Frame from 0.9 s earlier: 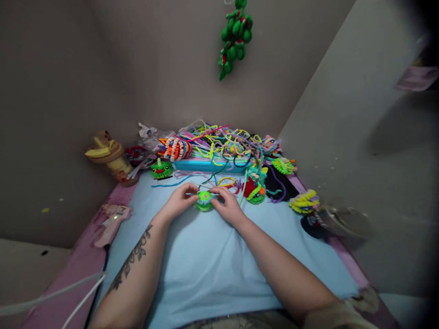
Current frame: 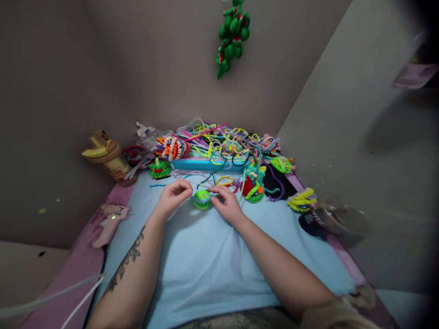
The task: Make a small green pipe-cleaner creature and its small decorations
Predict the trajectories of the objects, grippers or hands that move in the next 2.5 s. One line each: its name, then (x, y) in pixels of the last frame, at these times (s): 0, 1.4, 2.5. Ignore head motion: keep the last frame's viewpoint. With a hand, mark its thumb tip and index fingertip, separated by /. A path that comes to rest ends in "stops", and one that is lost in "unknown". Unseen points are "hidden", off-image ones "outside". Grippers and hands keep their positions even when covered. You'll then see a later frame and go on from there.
round green and blue pipe-cleaner creature: (202, 199) (201, 199) (188, 189)
left hand: (194, 190)/(191, 192) (203, 212)/(204, 187) (192, 200)/(183, 172)
right hand: (213, 198)/(208, 191) (207, 208)/(201, 190) (196, 175)/(192, 174)

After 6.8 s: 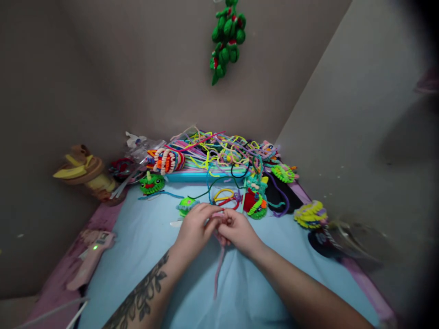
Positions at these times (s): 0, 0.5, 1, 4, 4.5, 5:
pink pipe cleaner: (222, 253) (242, 249) (251, 245) (241, 247) (243, 247) (236, 243)
left hand: (217, 217)/(222, 211) (215, 217)/(219, 218) (215, 217)/(218, 221) unknown
right hand: (214, 224)/(222, 224) (220, 220)/(224, 225) (224, 215)/(223, 217) (221, 215)/(222, 216) (220, 224)/(218, 221) (220, 222)/(218, 220)

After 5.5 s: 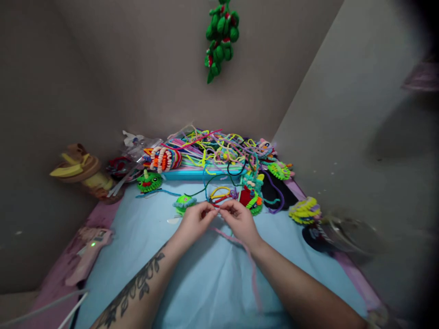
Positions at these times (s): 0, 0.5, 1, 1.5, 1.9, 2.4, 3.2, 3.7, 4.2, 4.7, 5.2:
pink pipe cleaner: (241, 244) (211, 202) (220, 216) (217, 201) (245, 241) (251, 247) (235, 215) (226, 203) (231, 237) (248, 245) (249, 247)
left hand: (217, 212)/(216, 216) (220, 216)/(215, 224) (220, 218)/(215, 225) (221, 216)/(216, 226) (215, 218)/(216, 223) (220, 215)/(216, 221) (218, 214)/(217, 219) (221, 217)/(218, 223) (215, 216)/(218, 219) (225, 217)/(223, 223) (220, 218)/(218, 223)
right hand: (221, 210)/(220, 209) (219, 215)/(217, 217) (221, 216)/(216, 217) (223, 214)/(220, 219) (220, 216)/(216, 218) (219, 212)/(220, 215) (217, 214)/(212, 212) (225, 211)/(219, 213) (220, 214)/(217, 215) (222, 211)/(225, 215) (223, 213)/(219, 215)

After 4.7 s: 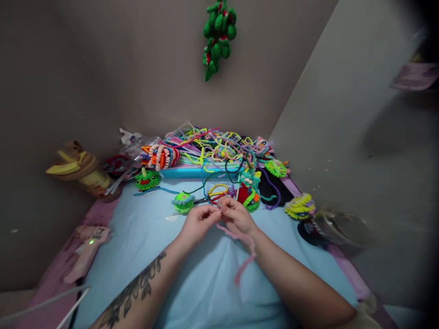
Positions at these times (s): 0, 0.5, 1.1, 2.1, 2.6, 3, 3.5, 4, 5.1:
pink pipe cleaner: (246, 239) (247, 241) (241, 243) (239, 245) (237, 248) (236, 247) (238, 249) stops
black smartphone: (272, 191) (272, 191) (272, 191) (266, 187) (255, 194) stops
left hand: (223, 213)/(221, 218) (218, 213)/(216, 219) (219, 211)/(217, 212) (218, 221)/(220, 221) (218, 224)/(221, 225) (220, 225)/(222, 225) stops
right hand: (220, 207)/(223, 211) (221, 209)/(217, 211) (218, 209)/(221, 212) (269, 178)/(275, 172) (268, 181)/(272, 174) (261, 183)/(278, 171) (263, 174)/(274, 163) (268, 185)/(268, 175) (271, 178)/(272, 167)

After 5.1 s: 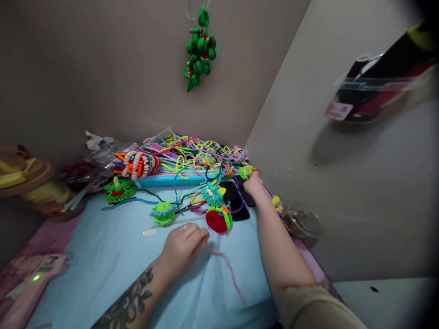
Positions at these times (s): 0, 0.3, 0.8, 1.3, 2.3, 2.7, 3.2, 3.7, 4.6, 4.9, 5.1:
pink pipe cleaner: (225, 257) (223, 256) (227, 251) (230, 245) (195, 274) (195, 274) (196, 275) (202, 276) (176, 250) (173, 258) (216, 264)
left hand: (205, 236)/(207, 238) (202, 231)/(204, 235) (200, 218)/(199, 224) (200, 218)/(198, 222) (199, 227)/(205, 224) (195, 227)/(200, 230) (196, 232)/(201, 234) (198, 235)/(202, 237) (203, 219)/(197, 228) (205, 223)/(198, 230) (205, 226)/(200, 227)
right hand: (248, 184)/(248, 175) (243, 194)/(238, 189) (203, 221)/(196, 221) (203, 221)/(196, 218) (201, 227)/(202, 228) (254, 195)/(257, 183) unknown

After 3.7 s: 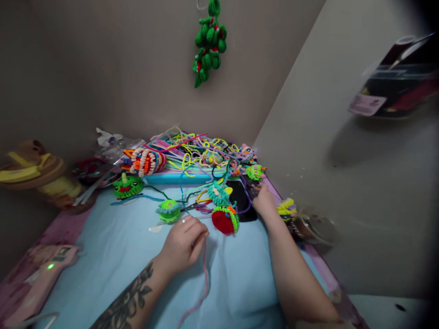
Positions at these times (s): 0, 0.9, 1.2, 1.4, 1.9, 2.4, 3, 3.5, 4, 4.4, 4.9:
pink pipe cleaner: (206, 279) (181, 250) (177, 257) (221, 266) (187, 272) (207, 220) hidden hidden (181, 270) (184, 270) (189, 268)
left hand: (203, 235)/(207, 238) (208, 219)/(202, 228) (210, 224)/(203, 231) (210, 227)/(205, 227) (209, 223)/(207, 221) (205, 220)/(204, 223) (201, 221)/(202, 227) (199, 214)/(196, 220) (204, 215)/(200, 225) (208, 220)/(205, 222) (208, 222)/(203, 223)
right hand: (255, 196)/(257, 185) (209, 224)/(203, 223) (207, 224)/(207, 228) (208, 223)/(206, 225) (210, 222)/(207, 225) (209, 223)/(206, 229) (255, 195)/(252, 183) (222, 207)/(219, 202) (205, 220)/(201, 220) (207, 219)/(204, 217) (208, 219)/(205, 222)

